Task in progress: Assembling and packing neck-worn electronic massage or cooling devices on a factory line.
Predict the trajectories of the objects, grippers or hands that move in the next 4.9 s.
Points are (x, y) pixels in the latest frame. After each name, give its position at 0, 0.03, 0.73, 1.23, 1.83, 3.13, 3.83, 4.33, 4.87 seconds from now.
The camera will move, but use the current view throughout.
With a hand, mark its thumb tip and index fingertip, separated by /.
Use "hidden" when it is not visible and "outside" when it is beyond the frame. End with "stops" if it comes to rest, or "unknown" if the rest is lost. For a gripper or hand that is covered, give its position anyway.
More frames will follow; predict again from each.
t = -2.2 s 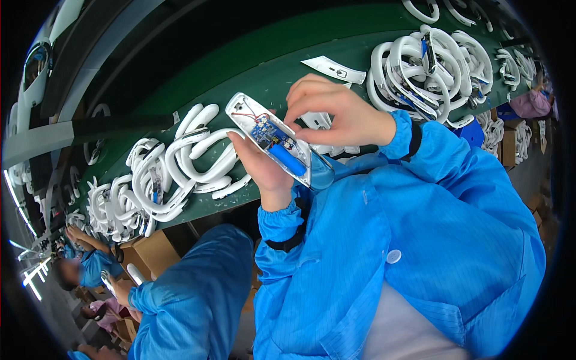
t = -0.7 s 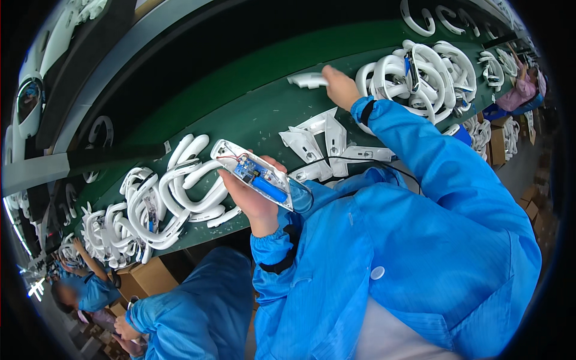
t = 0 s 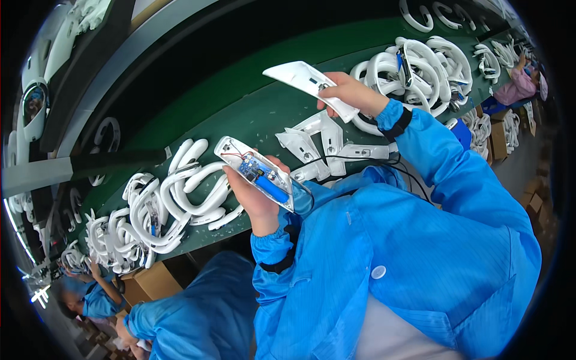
white U-shaped neck device: (256, 174) (256, 174) (269, 164) (280, 173) (309, 184) (322, 91) (312, 145) (320, 90) (323, 104)
white slotted cover panel: (311, 85) (311, 87) (290, 131) (285, 151) (306, 177) (302, 151) (289, 156) (299, 142) (308, 143)
left hand: (223, 167)/(256, 149) (223, 167)/(257, 149) (232, 162)/(265, 135) (236, 165)/(269, 137) (315, 180)/(314, 147) (317, 176)/(283, 144) (320, 185)/(265, 158) (328, 174)/(284, 146) (310, 159)/(282, 127)
right hand: (322, 92)/(315, 88) (322, 95)/(314, 91) (298, 138)/(292, 132) (298, 136)/(295, 144) (285, 130)/(285, 122) (312, 137)/(288, 127) (321, 123)/(288, 133) (331, 138)/(287, 129) (323, 166)/(293, 138)

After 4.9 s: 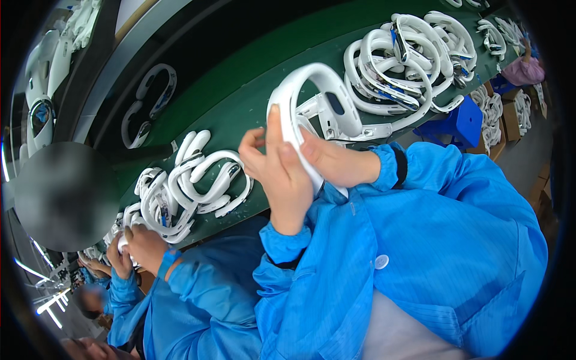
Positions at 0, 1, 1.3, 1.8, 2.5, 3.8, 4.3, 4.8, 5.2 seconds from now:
white U-shaped neck device: (297, 85) (340, 65) (316, 39) (302, 34) (299, 47) (301, 47) (290, 59) (358, 45) (358, 27)
white slotted cover panel: (286, 126) (342, 130) (324, 102) (317, 107) (316, 111) (318, 108) (308, 126) (339, 92) (335, 79)
left hand: (288, 142)/(259, 113) (311, 66)/(308, 77) (285, 60)/(300, 60) (262, 52)/(285, 46) (273, 89)/(281, 75) (283, 91)/(323, 99) (265, 113)/(294, 96) (358, 127)/(333, 108) (353, 106)/(328, 103)
right hand: (301, 147)/(276, 123) (373, 159)/(354, 133) (366, 133)/(359, 115) (347, 105)/(339, 133) (343, 126)/(311, 110) (355, 126)/(314, 119) (349, 137)/(315, 140) (362, 124)/(327, 86) (352, 93)/(323, 70)

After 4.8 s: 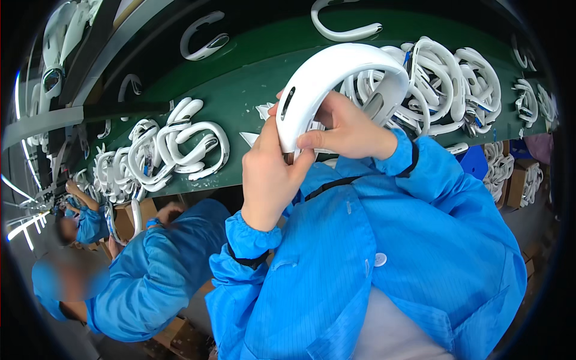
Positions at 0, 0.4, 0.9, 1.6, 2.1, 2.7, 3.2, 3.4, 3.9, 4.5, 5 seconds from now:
white U-shaped neck device: (331, 61) (340, 40) (338, 42) (287, 57) (291, 62) (301, 69) (277, 79) (281, 57) (266, 53) (259, 60) (268, 51)
white slotted cover panel: (292, 106) (297, 91) (289, 93) (278, 133) (276, 131) (278, 131) (286, 124) (314, 111) (326, 116) (320, 118) (307, 107)
left hand: (305, 145)/(286, 119) (310, 122)/(288, 112) (306, 131)/(278, 98) (230, 70)/(264, 69) (236, 111)/(276, 96) (242, 108)/(285, 109) (258, 128)/(268, 106) (283, 105)/(328, 107) (291, 106)/(324, 122) (286, 109)/(324, 117) (283, 109)/(295, 101)
right hand: (295, 146)/(280, 98) (297, 112)/(287, 80) (289, 101)/(282, 81) (286, 146)/(270, 134) (286, 130)/(269, 120) (293, 158)/(279, 120) (280, 104)/(270, 105) (311, 59)/(286, 84) (323, 45)/(300, 75) (318, 65)/(292, 88) (314, 63)/(292, 76)

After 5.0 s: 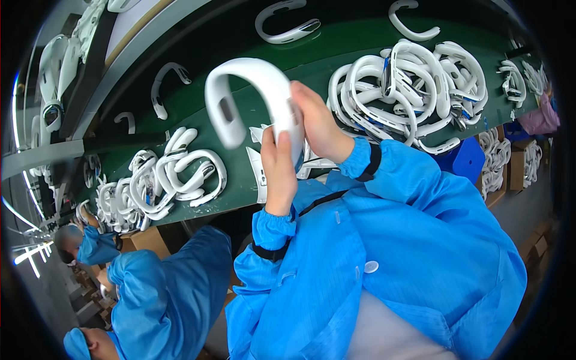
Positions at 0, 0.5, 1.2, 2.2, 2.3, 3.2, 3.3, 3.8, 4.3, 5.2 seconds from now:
white U-shaped neck device: (256, 74) (253, 76) (253, 44) (279, 38) stops
white slotted cover panel: (295, 126) (248, 125) hidden hidden hidden hidden hidden hidden hidden hidden
white U-shaped neck device: (164, 73) (164, 73) (164, 73) (196, 115) (201, 120) (214, 132) (215, 132) (233, 142) (240, 140) (238, 137)
left hand: (273, 130)/(285, 121) (238, 135)/(265, 115) (280, 178)/(262, 172) (157, 126)/(182, 100) (152, 125)/(175, 101) (177, 135)/(205, 112) (179, 135)/(207, 112) (205, 120)/(229, 117) (216, 114)/(240, 114) (213, 112)/(238, 113)
right hand: (298, 83)/(278, 98) (268, 146)/(258, 111) (262, 63)/(248, 49) (219, 96)/(212, 85) (222, 107)/(216, 94) (239, 146)/(235, 142) (241, 147)/(238, 142) (244, 153)/(238, 144) (259, 144)/(252, 138) (272, 115)/(271, 112)

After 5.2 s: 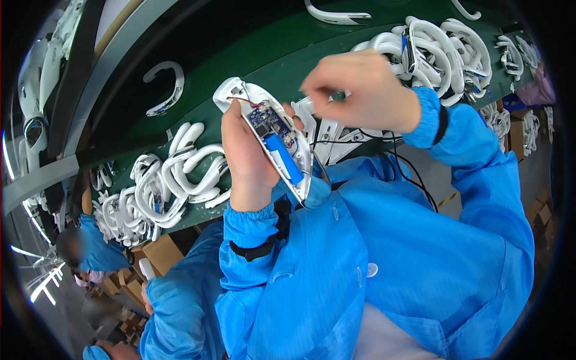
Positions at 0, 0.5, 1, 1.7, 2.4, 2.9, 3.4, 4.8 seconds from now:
white U-shaped neck device: (265, 128) (277, 112) (285, 107) (252, 134) (261, 133) (301, 107) (316, 104) (354, 82)
left hand: (237, 101)/(271, 99) (265, 81)/(305, 77) (272, 81)/(304, 77) (239, 104)/(279, 97) (255, 105)/(293, 101) (285, 94)/(309, 78) (294, 102)/(326, 88) (253, 129)/(247, 117)
right hand: (320, 99)/(320, 94) (345, 117)/(340, 105) (333, 123)/(335, 115) (451, 127)/(451, 129) (457, 136)/(451, 126) (338, 103)/(315, 112) (349, 100)/(335, 88) (391, 63)/(348, 65)

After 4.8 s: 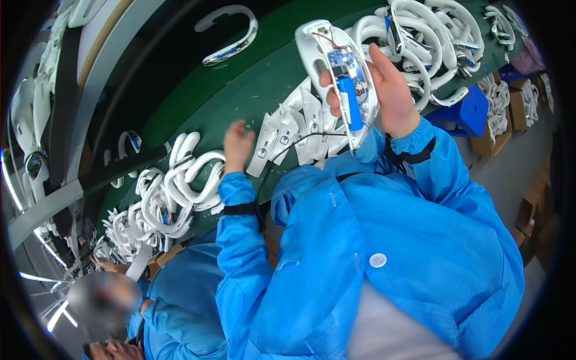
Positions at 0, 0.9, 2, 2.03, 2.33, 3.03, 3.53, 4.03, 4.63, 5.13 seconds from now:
white U-shaped neck device: (340, 72) (306, 99) (322, 61) (321, 56) (312, 47) (309, 43) (304, 38) (276, 58) (259, 82) (262, 68)
white slotted cover panel: (263, 147) (291, 133) (299, 78) (297, 76) (293, 79) (286, 79) (276, 75) (272, 130) (263, 154) (255, 117)
left hand: (249, 131)/(241, 121) (301, 156)/(305, 136) (303, 111)/(274, 84) (307, 108)/(279, 80) (308, 114)/(270, 83) (302, 115)/(268, 85) (282, 109)/(257, 79) (243, 71)/(277, 88) (241, 83)/(260, 106) (279, 112)/(261, 111)
right hand: (371, 48)/(326, 57) (301, 110)/(286, 94) (317, 82)/(289, 69) (321, 83)/(294, 65) (315, 82)/(291, 60) (314, 101)/(290, 69) (296, 116)/(288, 70) (297, 176)/(274, 109) (293, 185)/(265, 138) (281, 166)/(271, 129)

